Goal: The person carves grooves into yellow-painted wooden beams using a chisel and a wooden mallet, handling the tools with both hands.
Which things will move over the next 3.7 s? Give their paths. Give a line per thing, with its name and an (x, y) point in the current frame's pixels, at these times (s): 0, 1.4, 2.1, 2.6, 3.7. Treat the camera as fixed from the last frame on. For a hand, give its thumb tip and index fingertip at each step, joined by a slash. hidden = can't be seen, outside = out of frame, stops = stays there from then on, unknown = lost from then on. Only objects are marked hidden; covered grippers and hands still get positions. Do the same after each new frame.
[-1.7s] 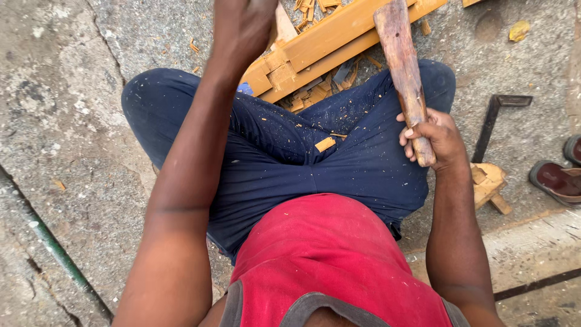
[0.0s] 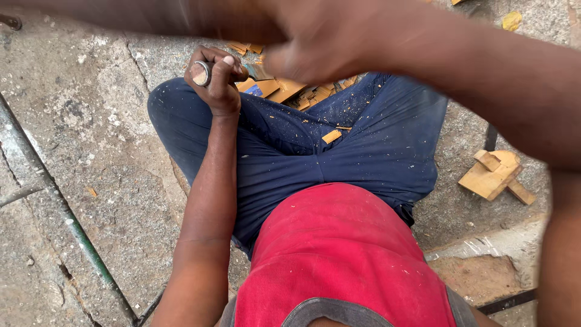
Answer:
wooden mallet: hidden (246, 62) (221, 45) (255, 32) (230, 47)
chisel with metal-ringed handle: (222, 73) hidden hidden (238, 62) hidden
left hand: (223, 63)/(223, 68) (245, 53)/(227, 44) (235, 45)/(231, 49) (237, 43)/(239, 47) (237, 49)/(225, 36)

